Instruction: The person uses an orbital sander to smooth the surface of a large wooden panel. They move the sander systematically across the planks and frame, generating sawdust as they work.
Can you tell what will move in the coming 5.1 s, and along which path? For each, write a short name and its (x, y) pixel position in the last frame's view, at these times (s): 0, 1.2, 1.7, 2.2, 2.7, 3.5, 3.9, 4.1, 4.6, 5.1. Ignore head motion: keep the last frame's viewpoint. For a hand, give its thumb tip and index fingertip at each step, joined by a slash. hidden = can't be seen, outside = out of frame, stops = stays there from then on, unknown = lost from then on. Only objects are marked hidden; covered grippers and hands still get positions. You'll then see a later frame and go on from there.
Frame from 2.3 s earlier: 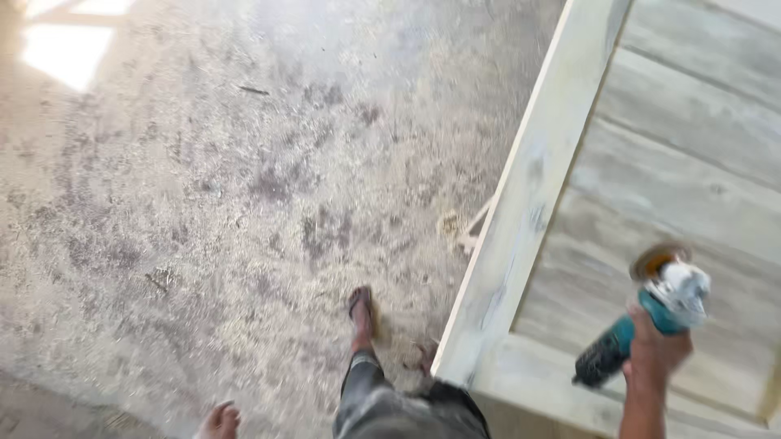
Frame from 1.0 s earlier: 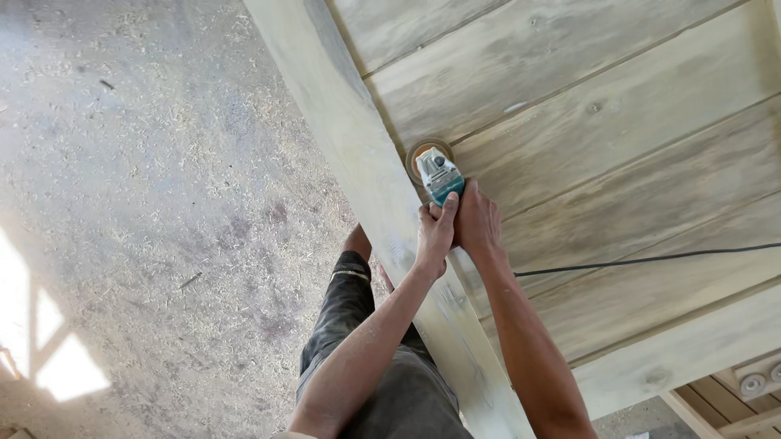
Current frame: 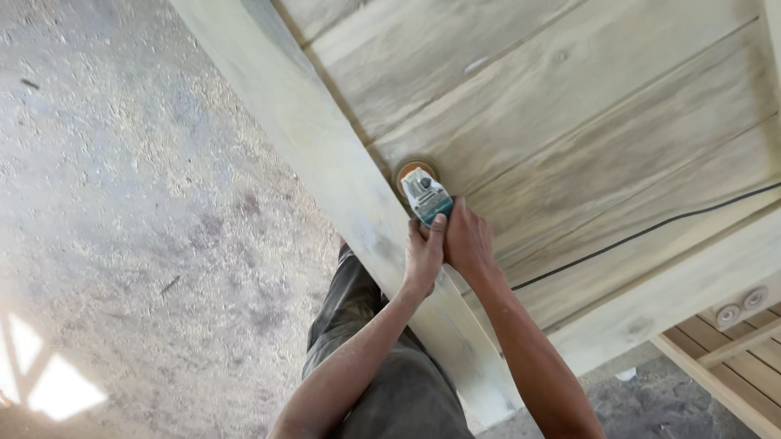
teal corded disc sander: (433, 207) (686, 93) (756, 38) (763, 59) (637, 78) outside outside outside (739, 87) (584, 164)
left hand: (440, 217)/(429, 214) (710, 103)/(651, 106) outside/(726, 54) outside/(726, 74) (672, 81)/(615, 82) outside outside outside/(774, 39) (770, 95)/(704, 98) (609, 170)/(577, 165)
right hand: (423, 224)/(450, 208) (687, 115)/(707, 107) (751, 59)/(769, 52) (756, 74)/(777, 68) (644, 87)/(653, 84) outside outside outside (744, 99)/(745, 106) (588, 181)/(601, 171)

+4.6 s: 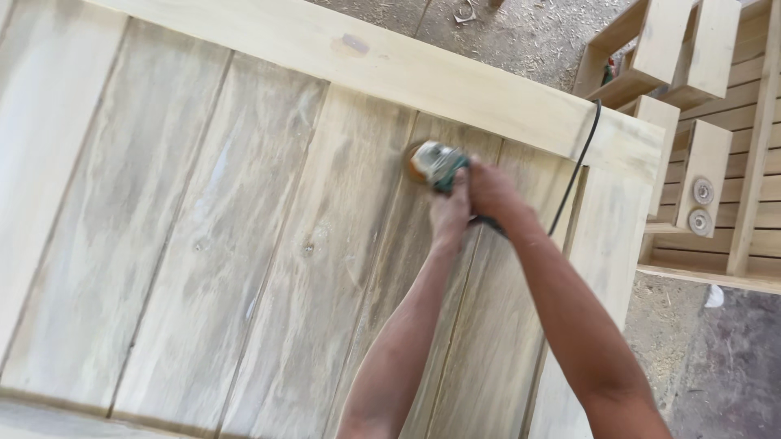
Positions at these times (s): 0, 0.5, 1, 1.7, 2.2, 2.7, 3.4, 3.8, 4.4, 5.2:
teal corded disc sander: (449, 172) (400, 311) (433, 196) (342, 437) (356, 376) (348, 436) outside (384, 369) (369, 352) (408, 360)
left hand: (462, 172)/(446, 182) (406, 316)/(404, 306) (442, 198)/(428, 210) outside/(352, 430) (358, 394)/(362, 370) outside/(357, 431) outside/(329, 438) (392, 381)/(391, 362) (373, 373)/(374, 346) (415, 375)/(409, 352)
right hand: (456, 180)/(469, 174) (413, 321)/(419, 301) (439, 216)/(450, 191) outside/(359, 432) (366, 394)/(372, 363) outside/(362, 429) outside (386, 388)/(395, 359) (368, 369)/(382, 348) (414, 374)/(422, 351)

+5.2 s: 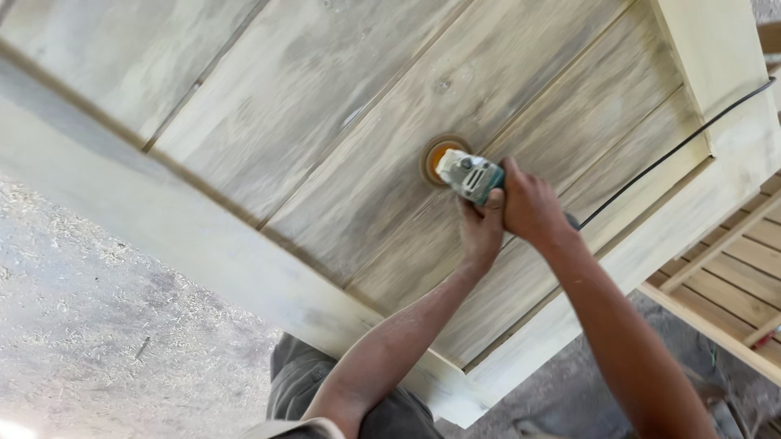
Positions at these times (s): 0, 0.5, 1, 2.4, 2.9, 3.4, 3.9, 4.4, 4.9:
teal corded disc sander: (481, 182) (554, 89) (369, 236) (661, 17) (552, 77) outside (412, 179) (346, 189) (490, 98)
left hand: (498, 193)/(472, 179) (566, 92)/(527, 93) (375, 242)/(371, 231) (699, 7)/(626, 39) (581, 73)/(542, 87) outside/(601, 0) (424, 190)/(412, 186) (357, 196)/(357, 190) (508, 104)/(481, 104)
right hand: (483, 196)/(501, 179) (531, 106)/(562, 89) (379, 240)/(391, 222) (651, 37)/(671, 26) (556, 118)/(574, 79) outside (416, 200)/(437, 177) (362, 201)/(375, 184) (492, 121)/(524, 96)

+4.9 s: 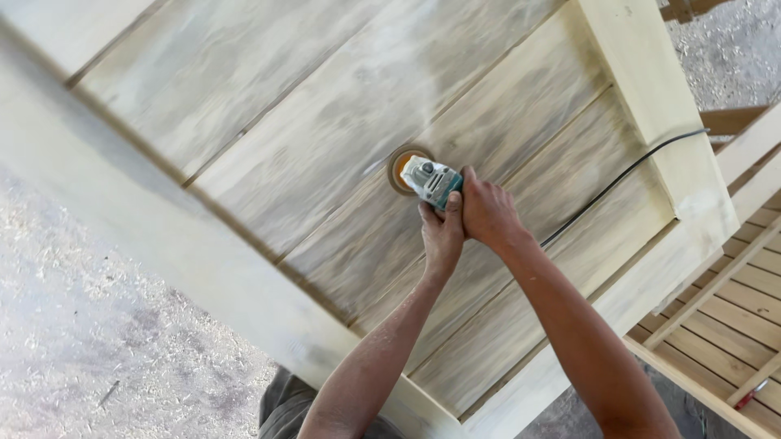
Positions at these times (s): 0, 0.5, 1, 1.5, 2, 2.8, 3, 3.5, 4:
teal corded disc sander: (442, 187) (561, 112) (591, 84) (404, 215) (437, 175) (562, 106) (472, 156) (352, 273) (338, 252)
left hand: (456, 193)/(434, 189) (585, 112)/(545, 122) (614, 86)/(564, 108) (416, 225)/(404, 219) (453, 182)/(436, 181) (584, 98)/(535, 118) (488, 163)/(455, 163) (362, 276)/(350, 265) (348, 256)/(337, 247)
right hand: (444, 205)/(469, 186) (556, 133)/(577, 110) (579, 105)/(594, 90) (421, 230)/(432, 214) (449, 191)/(462, 170) (545, 116)/(562, 98) (473, 177)/(493, 152) (368, 272)/(377, 257) (341, 265)/(361, 240)

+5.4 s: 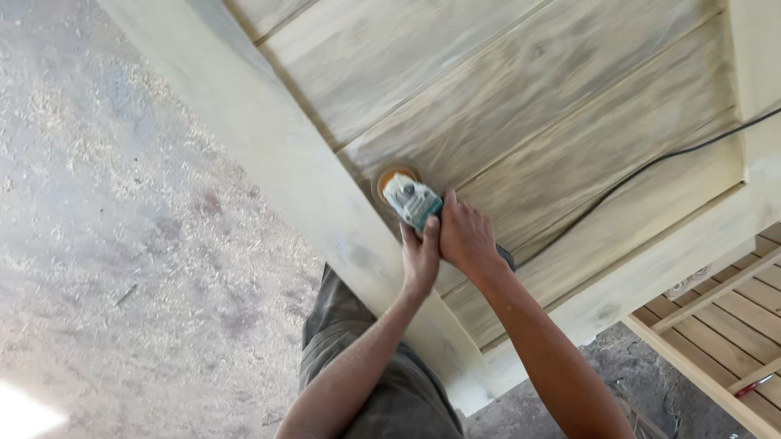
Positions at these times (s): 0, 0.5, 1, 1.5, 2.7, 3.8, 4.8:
teal corded disc sander: (421, 209) (590, 155) (634, 132) (455, 190) (714, 57) (714, 40) (576, 132)
left hand: (432, 218)/(415, 206) (614, 163)/(573, 158) (660, 142)/(621, 136) (463, 199)/(458, 195) (750, 55)/(679, 69) (757, 35)/(680, 58) (600, 141)/(572, 134)
right hand: (428, 225)/(447, 208) (582, 171)/(616, 154) (628, 149)/(644, 142) (472, 199)/(486, 186) (699, 67)/(716, 64) (700, 59)/(717, 54) (585, 156)/(603, 126)

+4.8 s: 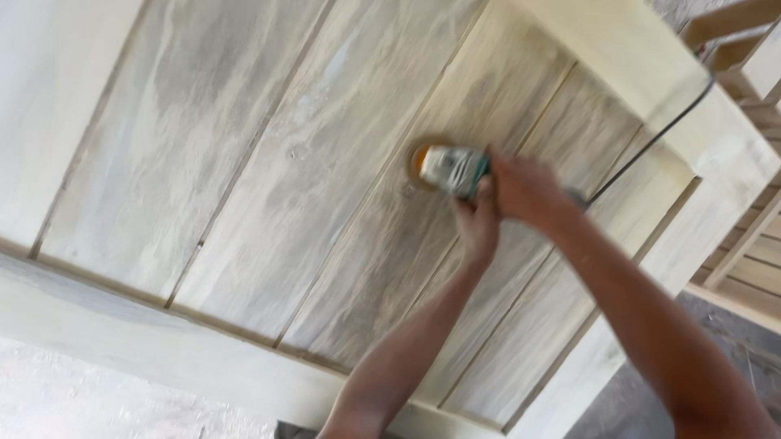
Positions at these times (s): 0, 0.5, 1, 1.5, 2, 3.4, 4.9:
teal corded disc sander: (466, 173) (548, 178) (370, 278) (414, 272) (351, 306) (348, 313) (396, 149)
left hand: (485, 183)/(469, 171) (487, 254)/(479, 215) (353, 401)/(353, 389) (319, 336)/(317, 319) (360, 314)/(363, 310) (358, 319)/(354, 307) (415, 153)/(398, 147)
right hand: (485, 194)/(494, 155) (525, 192)/(558, 168) (366, 306)/(391, 265) (405, 296)/(426, 267) (341, 333)/(365, 306) (340, 334)/(362, 304) (413, 164)/(424, 135)

